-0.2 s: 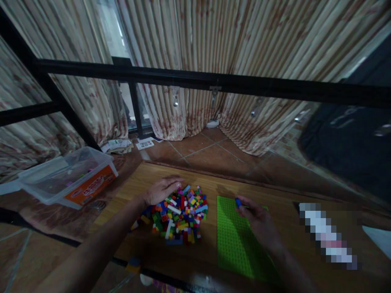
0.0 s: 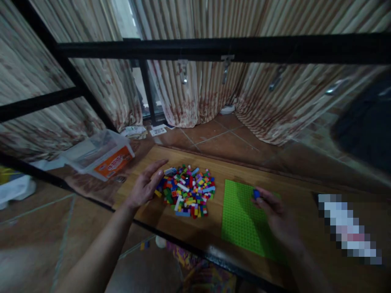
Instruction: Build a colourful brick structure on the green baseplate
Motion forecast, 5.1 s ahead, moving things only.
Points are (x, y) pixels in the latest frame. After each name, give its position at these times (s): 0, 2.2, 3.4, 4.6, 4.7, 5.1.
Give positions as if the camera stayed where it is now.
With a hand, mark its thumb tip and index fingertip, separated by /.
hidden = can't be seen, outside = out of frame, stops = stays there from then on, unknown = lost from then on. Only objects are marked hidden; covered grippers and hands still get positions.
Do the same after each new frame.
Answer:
dark blue brick: (257, 194) (250, 200) hidden hidden hidden hidden
yellow brick: (142, 246) (219, 255) (253, 204) (236, 194) (236, 194) (240, 196)
light blue brick: (147, 244) (219, 245) (261, 206) (242, 197) (242, 198) (254, 197)
left hand: (161, 174)/(165, 164) (224, 240)/(221, 229) (258, 215)/(264, 213) (233, 196)/(238, 192) (233, 196)/(238, 192) (235, 198)/(240, 193)
right hand: (255, 197)/(254, 190) (254, 204)/(248, 192) (269, 209)/(263, 217) (244, 202)/(243, 197) (246, 202)/(243, 199) (256, 201)/(253, 198)

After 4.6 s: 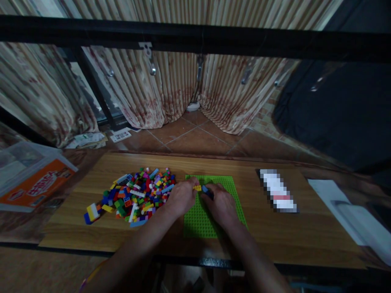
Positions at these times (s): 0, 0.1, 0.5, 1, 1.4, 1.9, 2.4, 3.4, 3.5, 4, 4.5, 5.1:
dark blue brick: hidden hidden hidden hidden (222, 189) (219, 194) stops
yellow brick: (198, 188) (198, 187) (200, 189) (178, 169) (200, 190) (203, 191) (203, 190) (205, 190) (205, 190) (205, 192) (205, 193) (207, 196)
light blue brick: (205, 189) (204, 190) (214, 187) (173, 205) hidden hidden hidden hidden hidden (174, 205) stops
left hand: (193, 190)/(198, 185) (193, 191)/(198, 186) (195, 192)/(199, 186) (176, 174)/(179, 167) (196, 193)/(202, 189) (200, 193)/(203, 190) (199, 192)/(204, 190) (200, 191)/(201, 198) (200, 191)/(201, 198) (202, 192)/(203, 198) (200, 198)/(204, 197) (203, 199)/(207, 201)
right hand: (204, 194)/(204, 189) (206, 193)/(205, 191) (213, 191)/(212, 188) (180, 206)/(176, 198) (220, 190)/(218, 186) (223, 197)/(213, 191) (224, 198)/(216, 193) (224, 198)/(217, 194) (223, 198)/(217, 193) (220, 196)/(216, 193) (223, 197)/(220, 192) (223, 198)/(219, 195)

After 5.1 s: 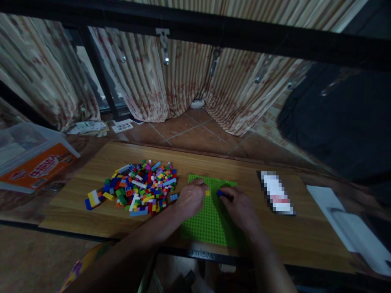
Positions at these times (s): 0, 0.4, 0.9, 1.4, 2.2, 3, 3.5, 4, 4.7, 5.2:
left hand: (203, 195)/(207, 197) (209, 195)/(210, 197) (206, 193)/(208, 199) (202, 194)/(209, 189) (195, 180)/(203, 179) (113, 166)/(121, 163) (108, 186)/(120, 176) (101, 189)/(112, 183) (130, 178)/(135, 173) (183, 181)/(182, 184)
right hand: (223, 196)/(219, 193) (223, 194)/(218, 190) (220, 194)/(214, 190) (224, 190)/(220, 185) (204, 193)/(200, 192) (209, 194)/(207, 192) (210, 192)/(207, 190) (203, 194)/(203, 191) (193, 193)/(191, 189) (188, 187)/(186, 180)

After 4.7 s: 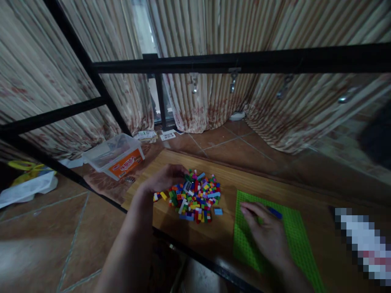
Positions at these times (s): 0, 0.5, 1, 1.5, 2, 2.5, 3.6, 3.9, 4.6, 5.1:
dark blue brick: hidden (234, 201) (240, 202) (225, 191) (235, 200) (238, 201) (224, 223) stops
left hand: (187, 183)/(190, 179) (233, 195)/(231, 198) (242, 196)/(240, 202) (226, 185)/(222, 191) (234, 197)/(229, 203) (233, 199)/(233, 205) (221, 193)/(222, 200) (228, 196)/(233, 199) (177, 183)/(184, 178) (179, 179)/(183, 179)
right hand: (244, 211)/(239, 206) (239, 204)/(236, 196) (246, 201)/(241, 197) (233, 207)/(229, 200) (230, 205)/(234, 193) (240, 199)/(238, 194) (230, 207)/(225, 200) (230, 205)/(230, 195) (228, 206)/(227, 202) (231, 205)/(227, 202)

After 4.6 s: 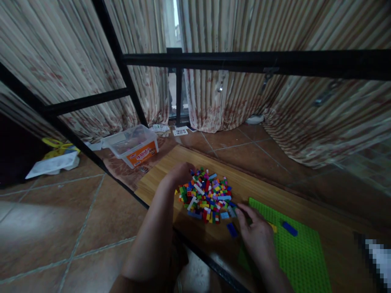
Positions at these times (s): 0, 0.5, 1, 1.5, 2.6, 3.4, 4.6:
small white brick: hidden hidden hidden (244, 196) (257, 203) (239, 187) hidden
left hand: (189, 179)/(196, 175) (191, 176)/(195, 176) (203, 176)/(203, 179) (242, 194)/(241, 198) (253, 203)/(258, 209) (236, 186)/(237, 192) (211, 194)/(214, 194)
right hand: (238, 211)/(237, 206) (242, 210)/(237, 206) (236, 207)/(231, 202) (241, 200)/(241, 191) (265, 204)/(253, 200) (244, 197)/(232, 195) (227, 204)/(227, 195)

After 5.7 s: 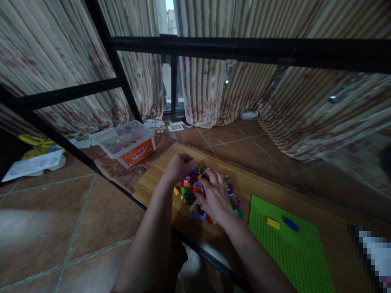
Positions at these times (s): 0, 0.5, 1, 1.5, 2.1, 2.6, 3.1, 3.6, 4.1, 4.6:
small red brick: hidden (256, 207) (282, 222) (280, 222) (290, 228) (286, 223) (282, 219) (279, 216) (312, 220) (305, 218)
left hand: (195, 162)/(194, 168) (267, 203)/(260, 200) (296, 220)/(279, 210) (283, 219)/(281, 216) (289, 222)/(292, 225) (262, 201)/(258, 203) (229, 192)/(228, 199) (232, 188)/(234, 193) (242, 190)/(243, 193) (242, 190)/(245, 189)
right hand: (197, 192)/(196, 184) (262, 207)/(251, 199) (290, 221)/(281, 211) (289, 218)/(276, 211) (313, 217)/(293, 220) (285, 214)/(275, 215) (240, 209)/(235, 202) (269, 208)/(263, 203) (314, 218)/(312, 211) (308, 219)/(308, 216)

